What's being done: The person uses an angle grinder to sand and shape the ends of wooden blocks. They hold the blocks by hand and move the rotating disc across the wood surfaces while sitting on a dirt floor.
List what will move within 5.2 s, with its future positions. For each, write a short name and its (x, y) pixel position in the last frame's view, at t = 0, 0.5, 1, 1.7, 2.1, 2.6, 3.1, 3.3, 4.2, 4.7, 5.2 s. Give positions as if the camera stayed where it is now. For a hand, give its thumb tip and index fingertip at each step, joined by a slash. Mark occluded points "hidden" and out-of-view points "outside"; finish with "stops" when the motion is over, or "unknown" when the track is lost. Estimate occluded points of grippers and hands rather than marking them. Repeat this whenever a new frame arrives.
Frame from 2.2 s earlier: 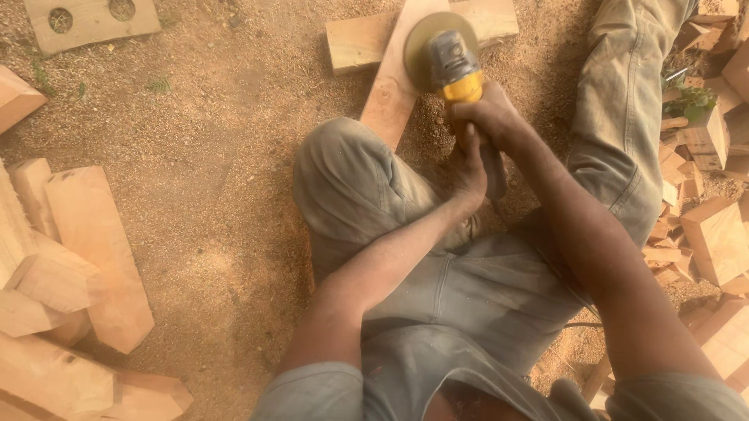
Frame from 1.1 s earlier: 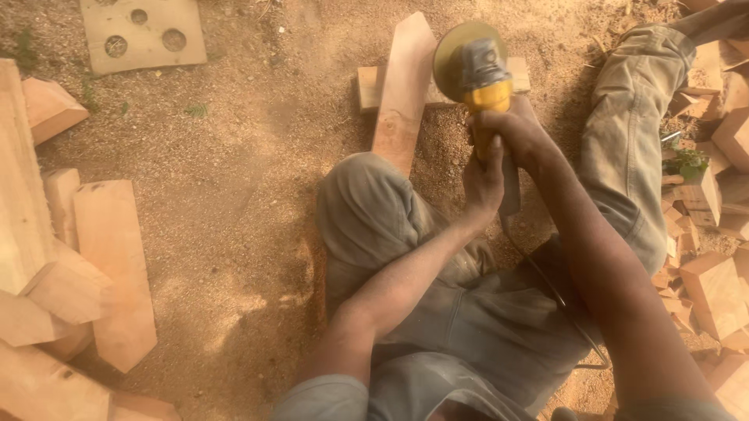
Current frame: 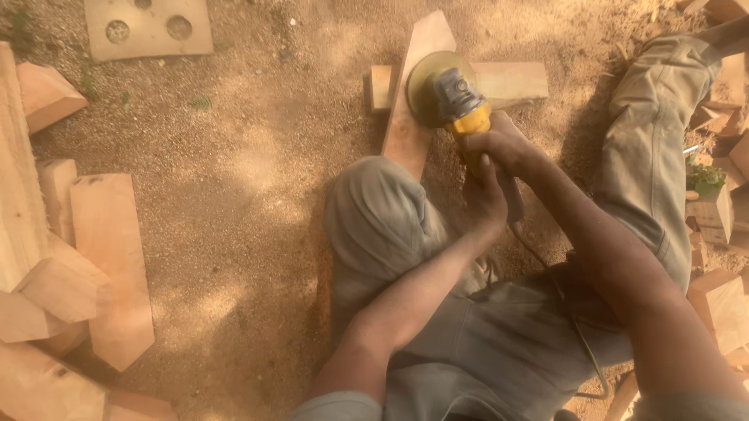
yellow and grey angle grinder: (472, 122) (470, 124) (475, 113) (465, 103) (452, 110) (481, 83) (570, 132) (581, 130) (593, 108) (538, 109) (459, 115)
pointed wooden block: (414, 103) (414, 103) (414, 103) (414, 103) (414, 103) (414, 103) (479, 158) (448, 159) (482, 92) (435, 118) (420, 141)
left hand: (485, 155)/(482, 151) (482, 160)/(485, 159) (487, 158)/(497, 161) (478, 151)/(489, 160) (476, 147)/(474, 146) (494, 126)/(490, 132) (435, 128)/(395, 110) (387, 125)/(337, 82) (381, 116)/(352, 49) (369, 138)/(342, 78) (371, 138)/(350, 85)
right hand: (467, 142)/(461, 133) (461, 147)/(461, 139) (458, 146)/(461, 140) (455, 141)/(456, 136) (446, 138)/(443, 131) (476, 111)/(467, 104) (563, 138)/(555, 119) (577, 125)/(567, 103) (577, 113)/(571, 99) (528, 113)/(524, 107) (446, 117)/(451, 106)

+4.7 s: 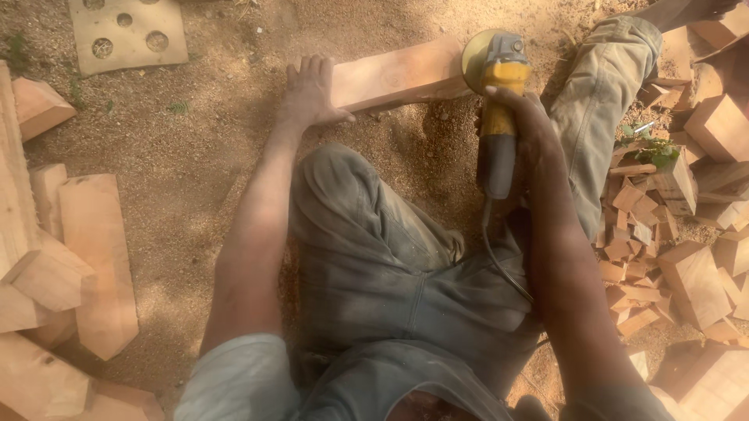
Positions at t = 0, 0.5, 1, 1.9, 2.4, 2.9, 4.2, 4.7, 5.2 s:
yellow and grey angle grinder: (503, 91) (432, 98) (494, 73) (474, 88) (430, 111) (466, 93) (545, 113) (528, 102) (543, 111)
pointed wooden block: (386, 77) (377, 94) (388, 88) (392, 88) (391, 86) (390, 82) (409, 72) (440, 58) (430, 72)
left hand: (353, 123)/(328, 66) (354, 123)/(335, 72) (354, 123)/(336, 72) (344, 120)/(325, 72) (341, 120)/(320, 69) (342, 119)/(322, 71) (349, 106)/(329, 88) (358, 113)/(343, 85) (342, 120)/(332, 96)
right hand: (492, 94)/(493, 91) (418, 98)/(427, 91) (473, 72)/(479, 73) (459, 92)/(469, 84) (415, 120)/(420, 114) (448, 99)/(456, 93) (534, 110)/(527, 103) (524, 102)/(515, 92) (543, 109)/(523, 99)

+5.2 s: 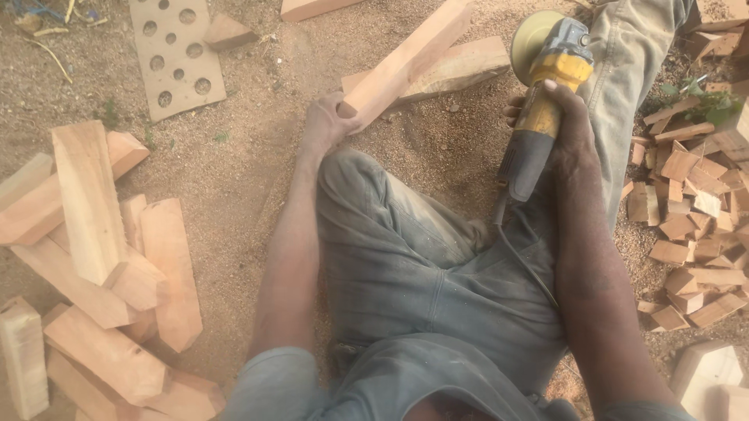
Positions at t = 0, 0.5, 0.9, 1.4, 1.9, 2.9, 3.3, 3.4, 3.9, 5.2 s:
yellow and grey angle grinder: (552, 89) (471, 74) (404, 96) (405, 97) (418, 86) (497, 39) (415, 66) (397, 74) (487, 33) (521, 103)
pointed wooden block: (407, 63) (403, 76) (420, 77) (424, 79) (415, 72) (394, 68) (385, 57) (388, 49) (391, 63) (384, 70)
left hand: (357, 123)/(349, 102) (369, 119)/(352, 92) (376, 124)/(364, 99) (377, 122)/(366, 95) (370, 119)/(358, 91) (350, 115)/(338, 91) (347, 109)/(333, 84) (347, 106)/(334, 82) (347, 111)/(335, 86) (378, 83)/(376, 79)
right hand: (548, 86)/(533, 80) (458, 75)/(460, 78) (388, 98)/(400, 102) (389, 100)/(402, 101) (398, 92)/(416, 87) (480, 26)/(490, 34) (396, 72)/(408, 70) (380, 80)/(389, 81) (469, 30)/(480, 37) (514, 98)/(504, 91)

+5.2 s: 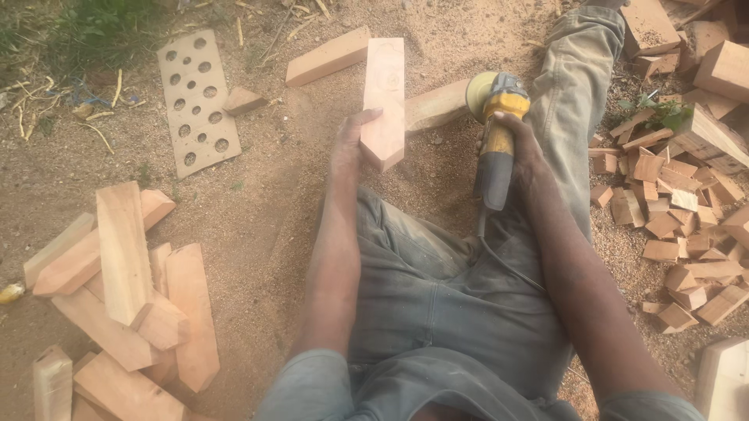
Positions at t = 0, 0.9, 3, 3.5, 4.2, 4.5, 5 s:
yellow and grey angle grinder: (503, 122) (424, 201) hidden (515, 145) (503, 126) (498, 119) (485, 113)
pointed wooden block: (384, 101) outside hidden hidden hidden hidden hidden
pointed wooden block: (129, 392) hidden (134, 391) (295, 142) (413, 128) (413, 132) (416, 125)
left hand: (379, 112)/(378, 112) (664, 355)/(681, 346) (164, 394)/(148, 414) (292, 188)/(268, 168) (368, 154)/(365, 126) (365, 158)/(352, 140) (364, 158)/(358, 134)
right hand: (496, 117)/(489, 114) (463, 218)/(445, 200) unknown

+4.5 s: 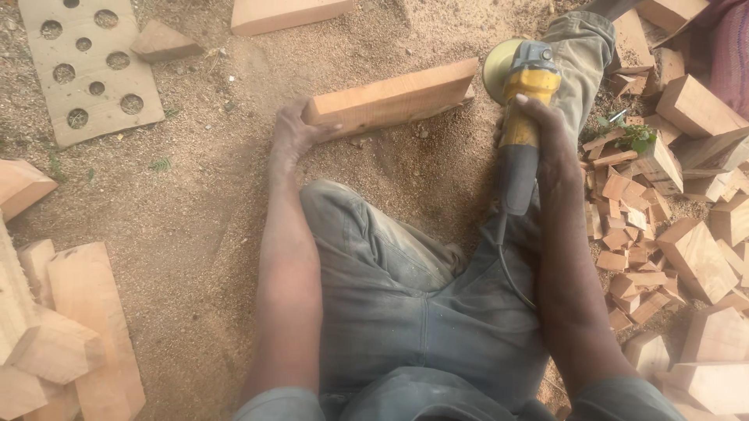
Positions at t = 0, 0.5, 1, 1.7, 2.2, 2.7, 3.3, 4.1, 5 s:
yellow and grey angle grinder: (528, 103) (511, 94) (508, 80) (404, 116) (383, 124) (482, 105) (380, 127) (509, 86) (523, 103)
pointed wooden block: (392, 98) (396, 92) (393, 90) (407, 91) (409, 91) (401, 93) (403, 86) (392, 84) (371, 94)
left hand: (341, 131)/(320, 106) (340, 132)/(329, 99) (339, 129)/(326, 95) (349, 127)/(337, 100) (349, 123)/(339, 95) (352, 126)/(342, 95) (345, 126)/(331, 102) (336, 124)/(326, 98) (334, 125)/(295, 100)
right hand: (523, 97)/(519, 90) (501, 96)/(504, 95) (494, 82)/(495, 84) (387, 120)/(398, 119) (367, 129)/(378, 125) (469, 107)/(469, 108) (362, 132)/(366, 130) (510, 80)/(496, 76) (512, 104)/(507, 94)

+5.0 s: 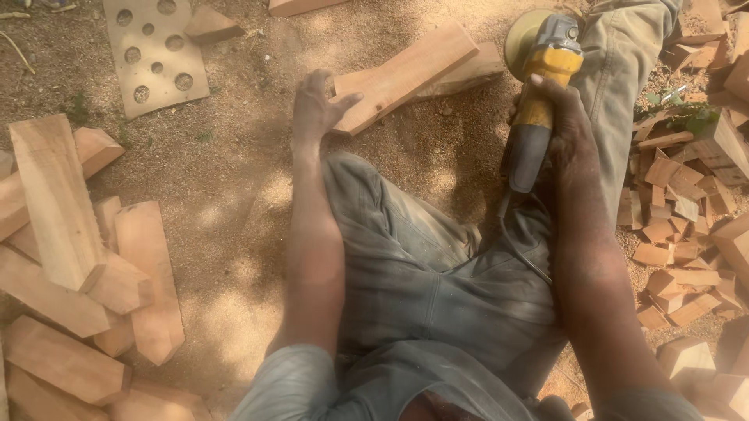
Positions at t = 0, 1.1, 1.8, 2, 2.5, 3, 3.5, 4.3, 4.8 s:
yellow and grey angle grinder: (548, 82) (485, 60) (461, 48) (441, 68) (443, 71) (448, 80) (448, 74) (498, 73) (554, 64)
pointed wooden block: (400, 78) (415, 79) (412, 73) (414, 74) (405, 68) (401, 68) (403, 57) (402, 54) (420, 74)
left hand: (364, 108)/(330, 85) (383, 120)/(368, 82) (387, 117)/(363, 74) (386, 113)/(366, 71) (377, 115)/(358, 75) (377, 112)/(357, 79) (379, 112)/(358, 76) (375, 108)/(345, 66) (409, 115)/(399, 43)
right hand: (536, 81)/(533, 75) (463, 58)/(475, 59) (445, 52)/(456, 50) (428, 66)/(438, 63) (433, 74)/(443, 73) (439, 84)/(447, 81) (435, 84)/(439, 77) (482, 67)/(488, 61) (537, 63)/(537, 61)

